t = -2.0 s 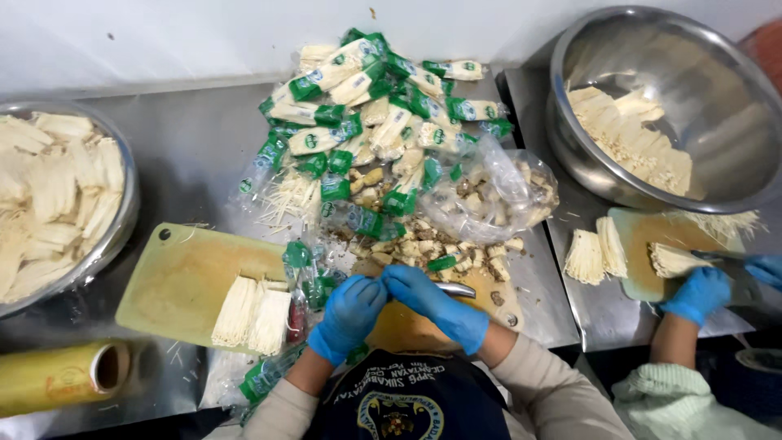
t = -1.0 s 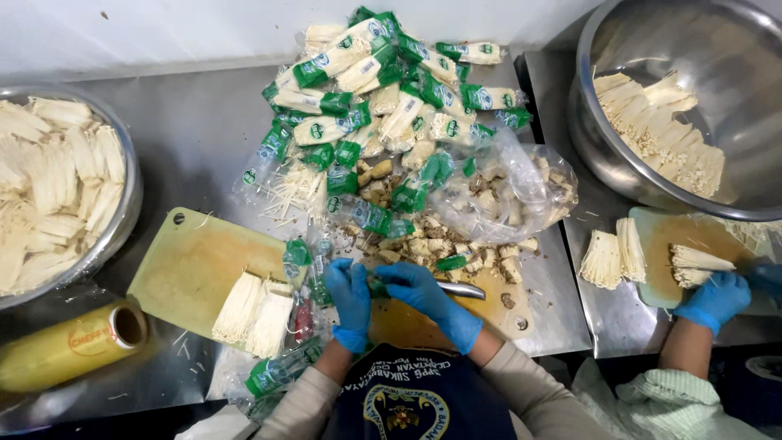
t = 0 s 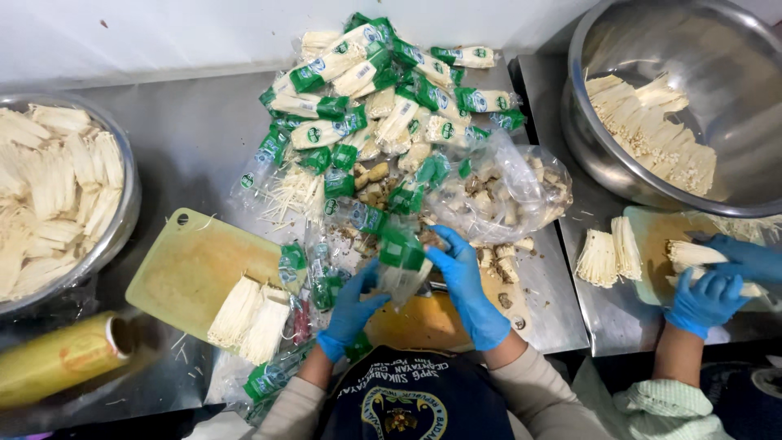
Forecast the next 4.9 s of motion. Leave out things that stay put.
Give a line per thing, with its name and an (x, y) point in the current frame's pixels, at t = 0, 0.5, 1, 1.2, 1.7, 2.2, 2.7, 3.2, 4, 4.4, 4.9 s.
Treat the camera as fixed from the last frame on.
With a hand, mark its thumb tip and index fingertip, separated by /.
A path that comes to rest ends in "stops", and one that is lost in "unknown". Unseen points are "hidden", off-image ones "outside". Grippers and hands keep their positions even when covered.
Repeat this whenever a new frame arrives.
steel kitchen knife: (433, 285) (433, 285) (433, 285) (433, 285) (412, 289) (401, 279) (392, 279) (406, 290) (459, 283) stops
enoki mushroom bunch: (404, 268) (416, 266) (438, 264) (385, 304) (359, 299) (375, 280) (376, 282) (237, 299) (234, 315) stops
green and clear plastic wrapper: (402, 260) (416, 256) (274, 401) (282, 384) stops
enoki mushroom bunch: (356, 142) (356, 142) (356, 142) (356, 142) (356, 142) (356, 142) (356, 142) (356, 142) (359, 138) (401, 295) (410, 323)
green and clear plastic wrapper: (348, 150) (348, 150) (348, 150) (348, 150) (348, 150) (348, 150) (348, 150) (348, 150) (350, 145) (400, 288) (408, 314)
left hand: (388, 298)/(376, 259) (381, 299)/(381, 281) (212, 420)/(210, 401) (280, 356)/(264, 324) (378, 306)/(355, 276) (405, 303)/(386, 284) (398, 298)/(386, 284) (258, 294)/(232, 285) (305, 279)/(290, 246) (397, 270)/(397, 263) (400, 292)/(398, 288)
right hand: (424, 252)/(428, 230) (458, 227)/(450, 217) (475, 238)/(471, 228) (415, 271)/(410, 258) (429, 296)/(431, 279) (424, 316)/(426, 301) (406, 301)/(406, 297) (427, 294)/(436, 286) (359, 162)/(347, 144) (411, 276)/(411, 259) (408, 293)/(407, 287)

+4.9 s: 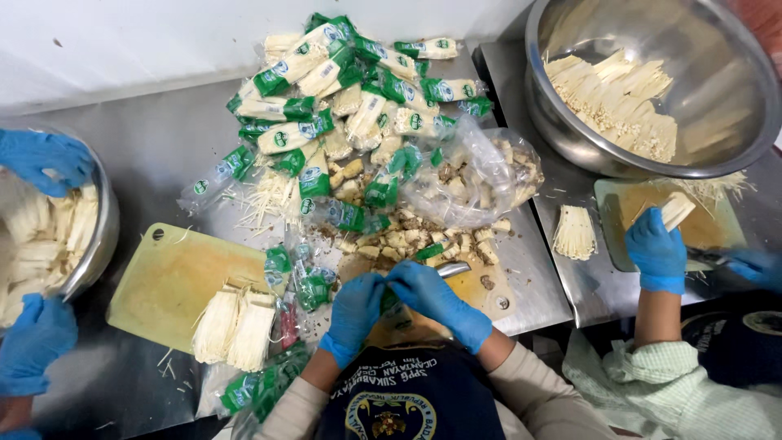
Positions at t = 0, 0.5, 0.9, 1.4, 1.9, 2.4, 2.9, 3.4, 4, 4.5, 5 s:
steel kitchen knife: (445, 271) (445, 271) (445, 271) (445, 271) (445, 271) (445, 271) (445, 271) (445, 271) (393, 293) (397, 287) (384, 286)
enoki mushroom bunch: (396, 314) (388, 294) (349, 320) (371, 295) (371, 292) (377, 285) (387, 260) (398, 256) (345, 306) (342, 299) (330, 305)
green and clear plastic wrapper: (392, 306) (391, 292) (340, 320) (364, 290) (367, 286) (373, 282) (391, 252) (247, 436) hidden hidden hidden
left hand: (384, 285)/(382, 282) (374, 306)/(378, 296) (322, 305)/(321, 300) (358, 282)/(350, 268) (354, 271)/(355, 266) (363, 264)/(363, 255) (351, 289)/(352, 272) (218, 416)/(194, 398) (360, 317)/(332, 284) (353, 309)/(330, 290) (345, 317)/(319, 297)
right hand: (392, 286)/(391, 280) (399, 276)/(395, 279) (417, 184)/(420, 158) (384, 284)/(366, 270) (377, 297)/(365, 266) (385, 287)/(370, 262) (418, 233)/(414, 215) (421, 233)/(418, 219) (410, 285)/(406, 265) (416, 282)/(422, 273) (421, 315)/(423, 304)

